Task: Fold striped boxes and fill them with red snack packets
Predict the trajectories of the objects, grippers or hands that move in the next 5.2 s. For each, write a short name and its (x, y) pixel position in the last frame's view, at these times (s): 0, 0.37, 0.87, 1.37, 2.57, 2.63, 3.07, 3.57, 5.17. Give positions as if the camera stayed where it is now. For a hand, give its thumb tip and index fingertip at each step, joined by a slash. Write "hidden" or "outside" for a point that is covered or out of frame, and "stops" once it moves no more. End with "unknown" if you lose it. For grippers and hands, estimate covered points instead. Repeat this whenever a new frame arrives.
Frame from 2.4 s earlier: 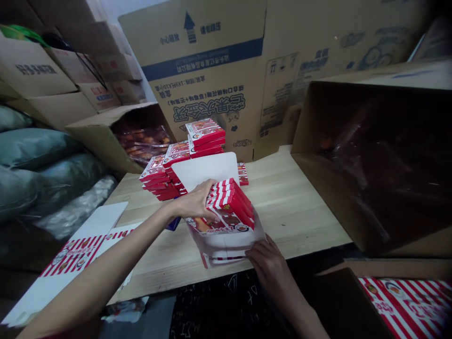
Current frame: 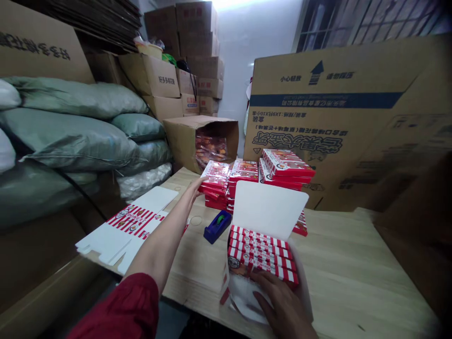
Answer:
red-and-white striped box with lid: (263, 268) (269, 273) (269, 273) (269, 273) (261, 276) (262, 276) (259, 273) (258, 276) (251, 266)
bunch of red snack packets: (199, 198) (183, 215) (173, 275) (180, 276) (303, 275) (297, 275) (281, 279) (271, 276) (247, 273)
right hand: (262, 290)/(250, 274) (190, 301)/(222, 257) (180, 302)/(204, 274) (185, 304)/(209, 269) (301, 300)/(310, 275) (302, 302)/(310, 275) (300, 312)/(308, 277) (295, 317)/(297, 277) (245, 292)/(243, 264)

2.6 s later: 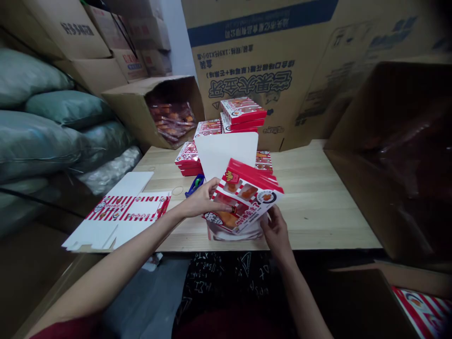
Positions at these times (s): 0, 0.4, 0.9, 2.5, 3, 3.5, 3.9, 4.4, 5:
red-and-white striped box with lid: (233, 212) (230, 211) (227, 212) (224, 208) (214, 210) (214, 210) (222, 211) stops
bunch of red snack packets: (244, 198) (236, 205) (229, 206) (218, 213) (205, 219) (205, 219) (211, 218) (209, 217) (216, 218)
red snack packet: (186, 153) (186, 153) (186, 153) (182, 150) (181, 204) (171, 266) (185, 178) (223, 192) (225, 196)
left hand: (231, 211)/(232, 188) (223, 218)/(221, 201) (219, 214)/(222, 198) (166, 146)/(168, 148) (183, 248)/(189, 234) (154, 267)/(166, 246) (167, 186)/(165, 175) (215, 192)/(218, 193) (222, 193)/(227, 193)
right hand: (260, 217)/(266, 199) (260, 224)/(265, 201) (254, 227)/(256, 202) (224, 227)/(218, 209) (200, 212)/(203, 199) (219, 249)/(212, 230) (230, 215)/(228, 218) (232, 225)/(224, 212) (238, 226)/(229, 220)

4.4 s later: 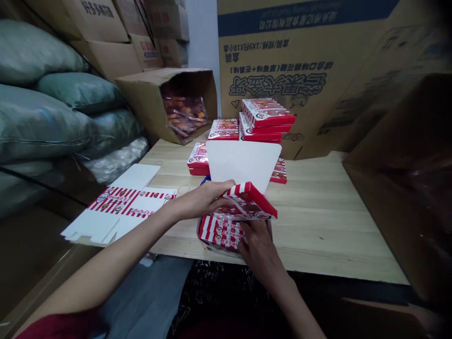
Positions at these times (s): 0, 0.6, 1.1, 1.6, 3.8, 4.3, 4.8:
red-and-white striped box with lid: (233, 221) (236, 222) (240, 226) (243, 226) stops
bunch of red snack packets: (225, 232) (232, 233) (236, 239) (240, 244) hidden hidden hidden
red snack packet: (240, 202) (244, 206) (248, 209) (251, 212) hidden hidden hidden
left hand: (234, 203)/(237, 204) (239, 203)/(245, 205) (247, 218)/(253, 224) (256, 228)/(273, 212) (206, 205)/(216, 200) (223, 190)/(223, 188) (220, 196)/(217, 191)
right hand: (244, 238)/(235, 222) (250, 241)/(240, 232) (255, 256)/(241, 242) (255, 259)/(241, 246) (275, 214)/(275, 196) (224, 214)/(221, 197) (216, 197)/(213, 191)

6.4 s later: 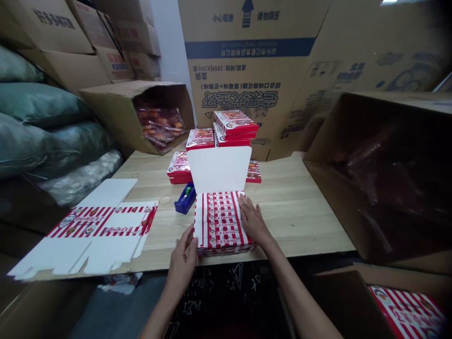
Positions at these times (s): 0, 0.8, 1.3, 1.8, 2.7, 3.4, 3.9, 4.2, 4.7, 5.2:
red-and-white striped box with lid: (222, 220) (225, 225) (226, 225) (225, 224) (227, 231) (228, 230) (240, 233) (236, 229) (227, 231) (227, 234)
left hand: (197, 238)/(193, 223) (235, 207)/(246, 195) (214, 193)/(218, 181) (202, 196)/(205, 191) (218, 199)/(210, 198) (197, 198)/(201, 202) (189, 267)/(201, 263) (194, 216)/(200, 217) (200, 200)/(193, 184) (200, 212)/(207, 191)
right hand: (242, 211)/(235, 199) (251, 252)/(245, 232) (269, 220)/(259, 220) (240, 195)/(235, 192) (224, 198)/(234, 198) (270, 223)/(270, 216) (282, 261)/(263, 237) (275, 224)/(254, 213) (251, 202)/(263, 181) (249, 213)/(247, 192)

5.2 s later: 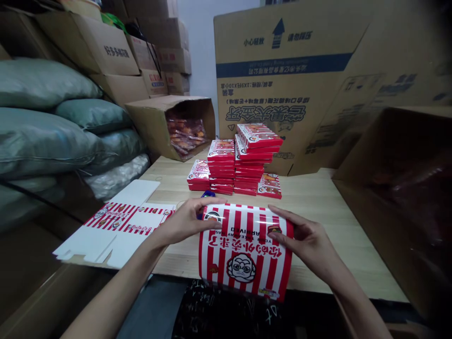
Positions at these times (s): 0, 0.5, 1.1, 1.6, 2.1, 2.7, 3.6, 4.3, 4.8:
red-and-white striped box with lid: (244, 250) (245, 252) (245, 260) (246, 254) (243, 247) (242, 253) stops
left hand: (219, 223)/(227, 202) (227, 217)/(238, 203) (245, 242)/(241, 246) (222, 214)/(213, 228) (222, 210)/(225, 205) (217, 209)/(221, 213) (216, 216)/(217, 212) (217, 214)/(219, 213) (219, 208)/(219, 214)
right hand: (271, 232)/(269, 208) (271, 224)/(262, 207) (265, 239)/(259, 231) (270, 226)/(272, 241) (266, 212)/(264, 218) (262, 216)/(263, 215) (258, 216)/(260, 219) (257, 214)/(258, 217) (256, 210)/(255, 212)

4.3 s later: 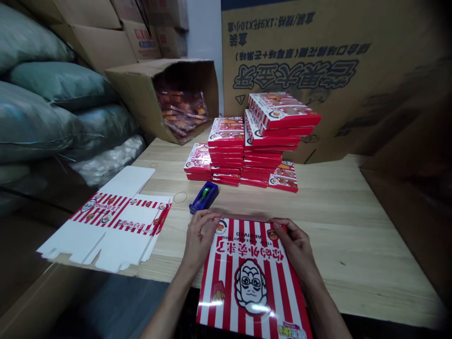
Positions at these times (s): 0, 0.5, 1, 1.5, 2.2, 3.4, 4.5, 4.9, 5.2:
red-and-white striped box with lid: (251, 275) (248, 271) (245, 266) (245, 269) (244, 266) (242, 270) (238, 271) (237, 272) (233, 269)
left hand: (219, 220)/(222, 218) (222, 213)/(221, 217) (225, 209)/(223, 214) (234, 211)/(231, 215) (243, 215)/(241, 222) (271, 226)/(270, 225) (273, 229)/(271, 228) (259, 226)/(258, 225) (265, 226)/(262, 227)
right hand: (274, 224)/(273, 223) (272, 219)/(269, 218) (272, 218)/(266, 212) (273, 218)/(268, 219) (276, 217)/(267, 213) (279, 223)/(274, 219) (278, 225)/(275, 228) (269, 224)/(262, 223) (270, 225)/(263, 222)

